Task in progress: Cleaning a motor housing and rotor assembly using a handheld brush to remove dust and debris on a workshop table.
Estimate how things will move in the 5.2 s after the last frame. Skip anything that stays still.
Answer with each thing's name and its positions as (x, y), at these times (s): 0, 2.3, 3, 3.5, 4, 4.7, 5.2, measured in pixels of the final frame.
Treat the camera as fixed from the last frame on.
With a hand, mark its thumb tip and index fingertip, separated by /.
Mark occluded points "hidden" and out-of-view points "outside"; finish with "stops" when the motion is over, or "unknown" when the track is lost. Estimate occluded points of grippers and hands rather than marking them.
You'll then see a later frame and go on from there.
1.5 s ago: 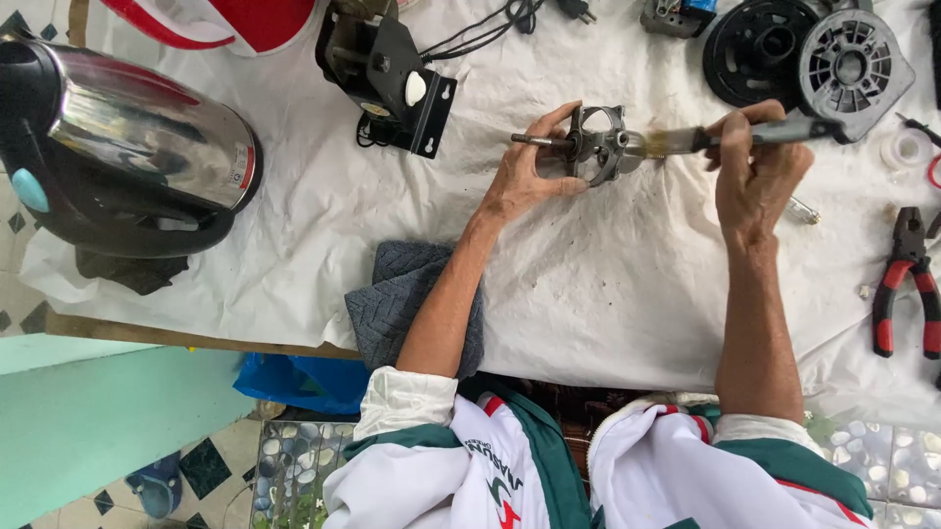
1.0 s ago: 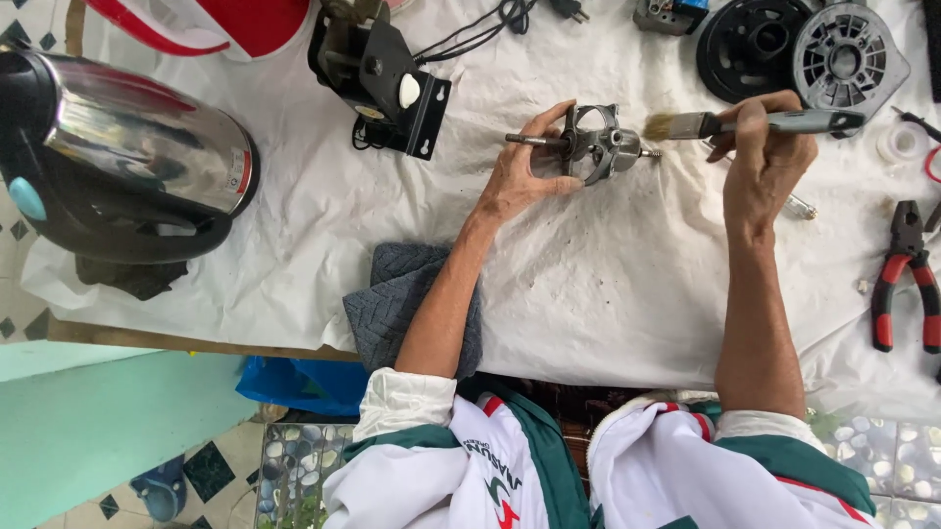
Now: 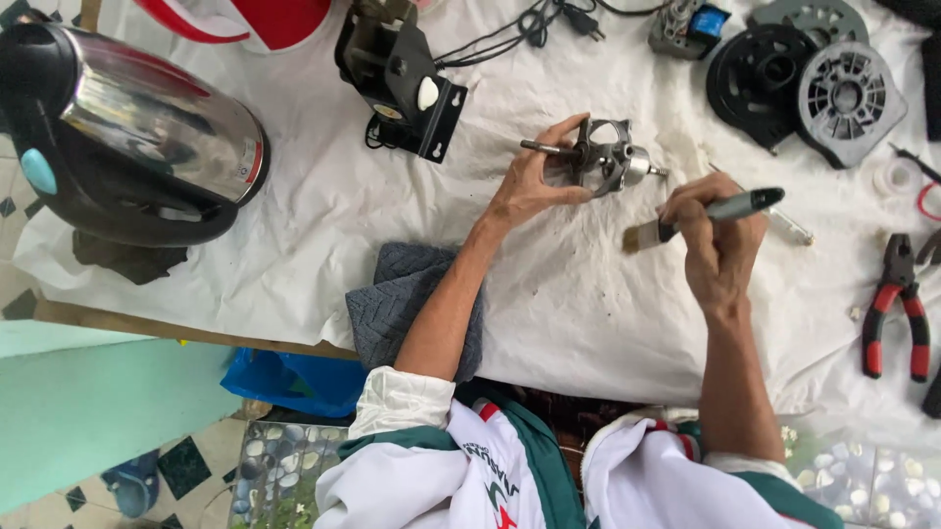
gray-handled paintbrush: (703, 216) hidden hidden (750, 211) (671, 136) (697, 141) (726, 150)

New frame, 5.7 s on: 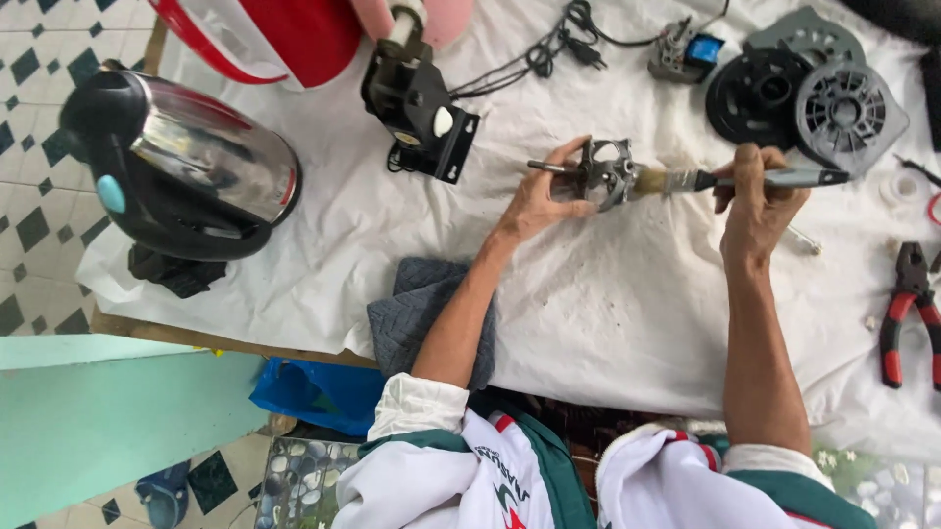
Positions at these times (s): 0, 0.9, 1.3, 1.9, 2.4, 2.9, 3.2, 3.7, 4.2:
gray-handled paintbrush: (740, 179) (686, 172) (684, 175) (681, 177) (677, 179) stops
right hand: (754, 145)/(730, 175) (685, 160)/(677, 164) (682, 162)/(675, 168) (671, 165)/(670, 166) (668, 168)/(667, 166) (669, 172)/(661, 170) stops

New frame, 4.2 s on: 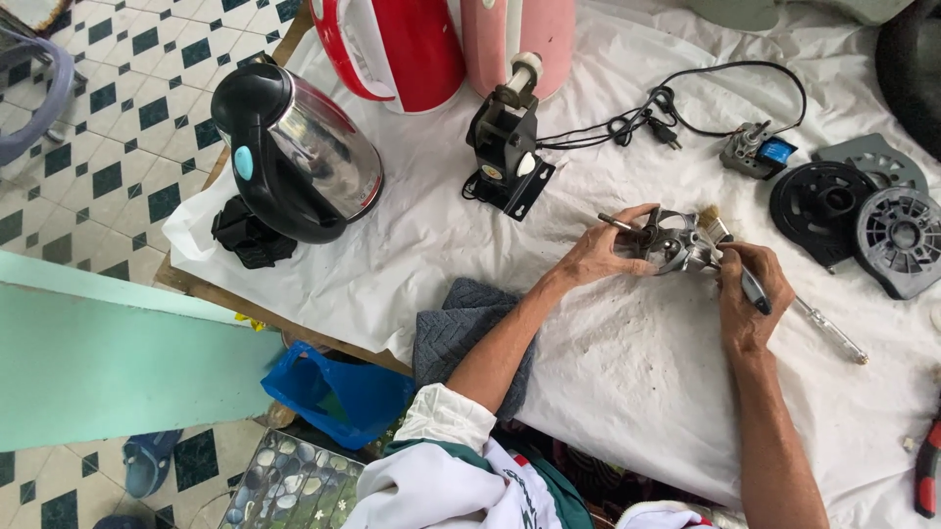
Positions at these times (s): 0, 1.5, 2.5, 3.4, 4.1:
gray-handled paintbrush: (735, 262) (735, 261) (743, 261) (782, 266) (785, 253)
right hand: (734, 254)/(726, 250) (734, 255)/(725, 248) (742, 251)/(734, 248) (778, 242)/(760, 255) (774, 240)/(759, 245)

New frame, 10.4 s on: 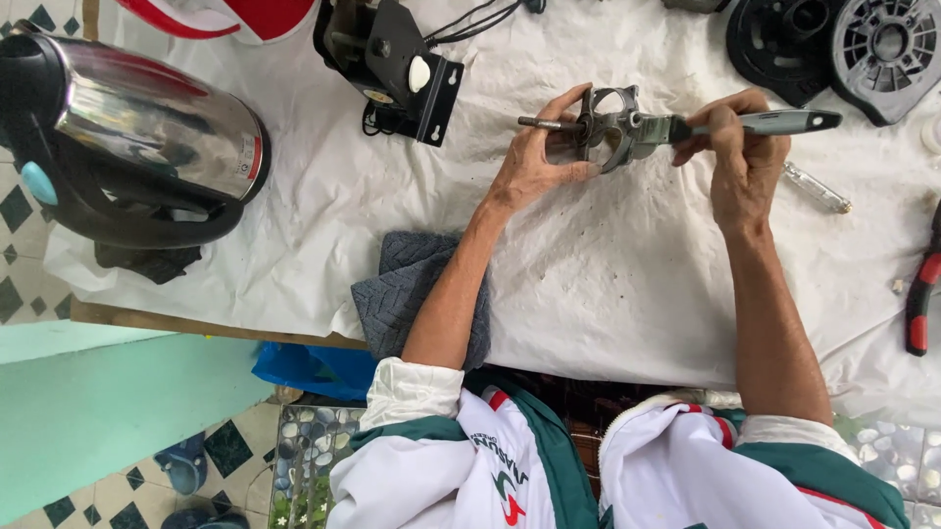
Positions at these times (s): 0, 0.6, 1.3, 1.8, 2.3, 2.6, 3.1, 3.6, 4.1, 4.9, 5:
metal motor housing with rotor shaft: (604, 129) (610, 128) (610, 130) (610, 129) (612, 129) (613, 129) (613, 120) (614, 123) (616, 110) stops
gray-handled paintbrush: (729, 126) (780, 114) (765, 116) (775, 113) (782, 109) (769, 110) (767, 114) (763, 124) (788, 116) (768, 114) (776, 113)
left hand: (600, 168)/(586, 87) (601, 168)/(588, 86) (600, 170)/(587, 88) (601, 169)/(587, 88) (600, 173)/(589, 87) (598, 177)/(589, 84) (605, 165)/(585, 87) (608, 158)/(589, 92) (597, 147)/(589, 87) (586, 138)/(580, 88) (586, 138)/(581, 87)
right hand: (713, 109)/(695, 126) (781, 94)/(751, 114) (771, 92)/(744, 112) (775, 92)/(742, 115) (777, 89)/(749, 107) (767, 91)/(737, 111) (760, 95)/(732, 113) (756, 105)/(726, 130) (796, 95)/(754, 115) (773, 93)/(745, 112) (778, 93)/(750, 110)

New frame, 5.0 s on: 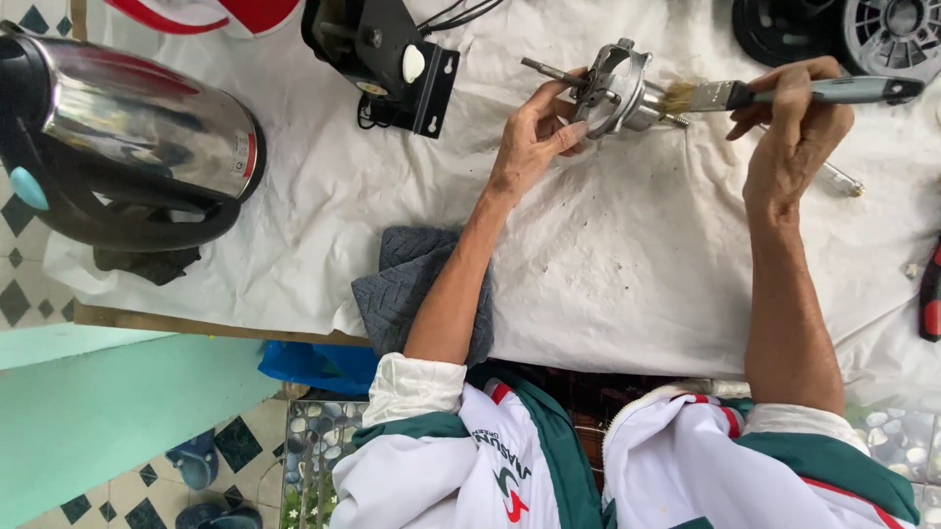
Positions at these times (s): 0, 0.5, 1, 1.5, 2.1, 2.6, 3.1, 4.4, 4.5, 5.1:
gray-handled paintbrush: (787, 93) (792, 93) (791, 91) (793, 90) (706, 98) (685, 103) stops
right hand: (789, 72)/(759, 90) (787, 72)/(757, 87) (789, 69)/(755, 90) (790, 67)/(760, 86) (697, 97)/(688, 92) (671, 109)/(671, 92) stops

